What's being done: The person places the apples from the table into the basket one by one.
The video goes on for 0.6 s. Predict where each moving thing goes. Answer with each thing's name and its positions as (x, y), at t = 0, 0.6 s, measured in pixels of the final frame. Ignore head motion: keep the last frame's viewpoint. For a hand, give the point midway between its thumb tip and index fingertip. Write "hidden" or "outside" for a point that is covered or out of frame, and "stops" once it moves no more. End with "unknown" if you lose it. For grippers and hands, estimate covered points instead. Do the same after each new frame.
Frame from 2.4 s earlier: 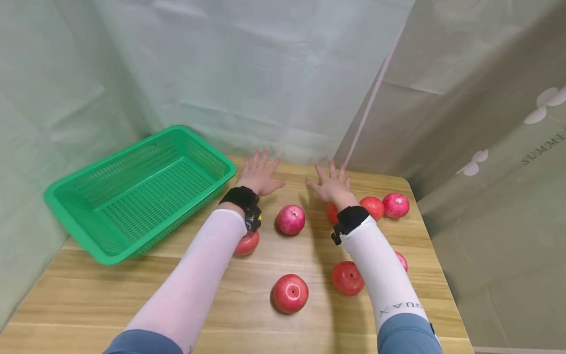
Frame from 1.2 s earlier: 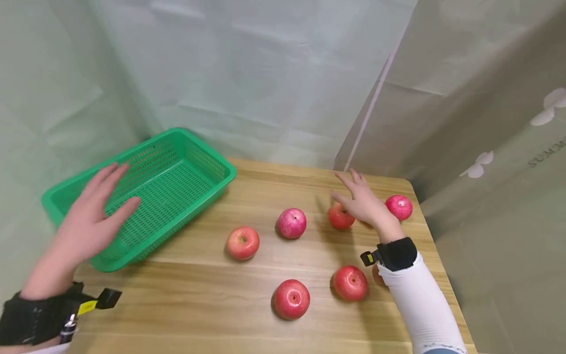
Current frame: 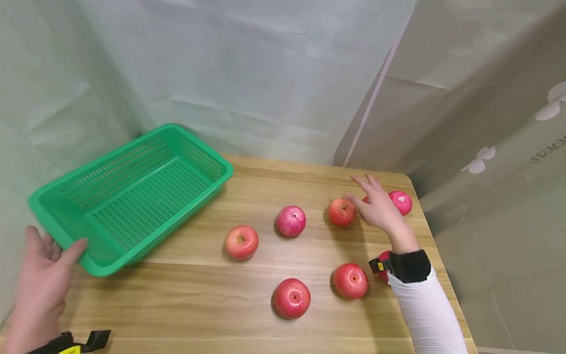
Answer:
left hand: (42, 233) (70, 228)

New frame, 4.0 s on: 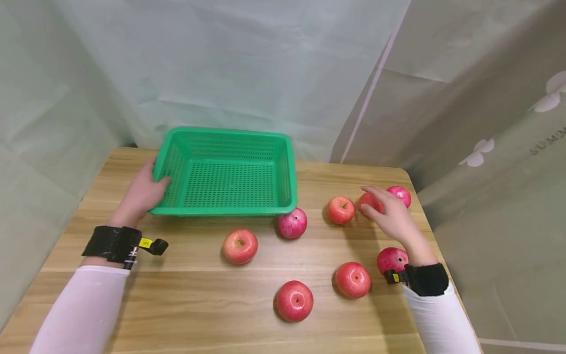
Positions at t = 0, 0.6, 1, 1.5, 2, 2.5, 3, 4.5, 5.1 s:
pinkish-red apple: (393, 263) (393, 263) (393, 263) (391, 261) (391, 260) (391, 262) (394, 261) (399, 257) (387, 241)
right hand: (354, 199) (376, 240) (372, 256) (371, 265) (371, 265) (371, 265) (373, 263) (378, 257) (366, 240)

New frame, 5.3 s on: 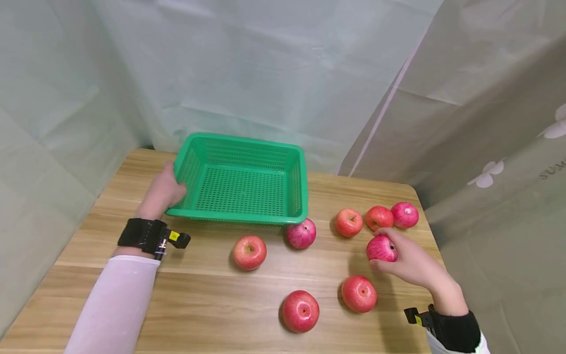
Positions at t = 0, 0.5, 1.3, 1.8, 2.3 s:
pinkish-red apple: (382, 251) (358, 232) (327, 202) (314, 189) (307, 184)
right hand: (364, 248) (339, 231) (310, 202) (296, 189) (289, 184)

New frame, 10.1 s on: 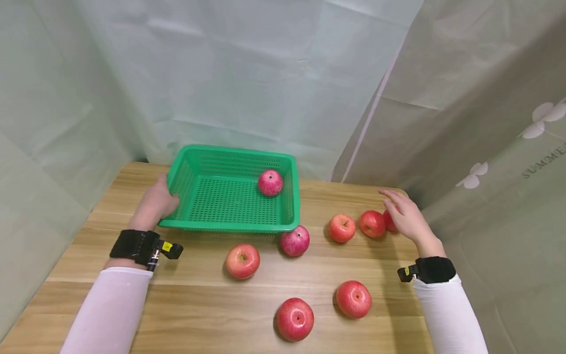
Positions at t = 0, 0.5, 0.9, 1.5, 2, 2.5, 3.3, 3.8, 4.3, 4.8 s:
right hand: (374, 197) (389, 210) (386, 209) (383, 212) (379, 217) (378, 221) (379, 221) (380, 221) (383, 220) (388, 219)

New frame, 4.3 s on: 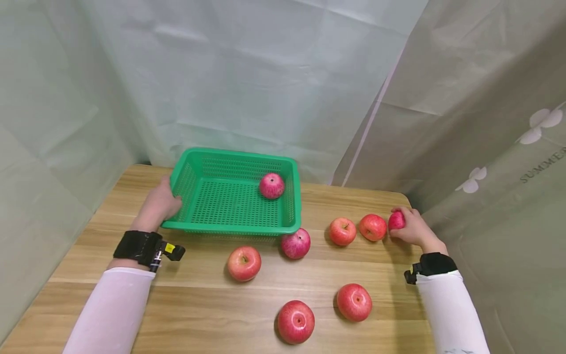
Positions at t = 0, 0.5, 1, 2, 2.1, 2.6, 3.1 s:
pinkish-red apple: (398, 222) (403, 220) (401, 209) (360, 192) (356, 192) (340, 192) (326, 193)
right hand: (383, 223) (388, 222) (386, 209) (344, 192) (341, 192) (324, 193) (309, 193)

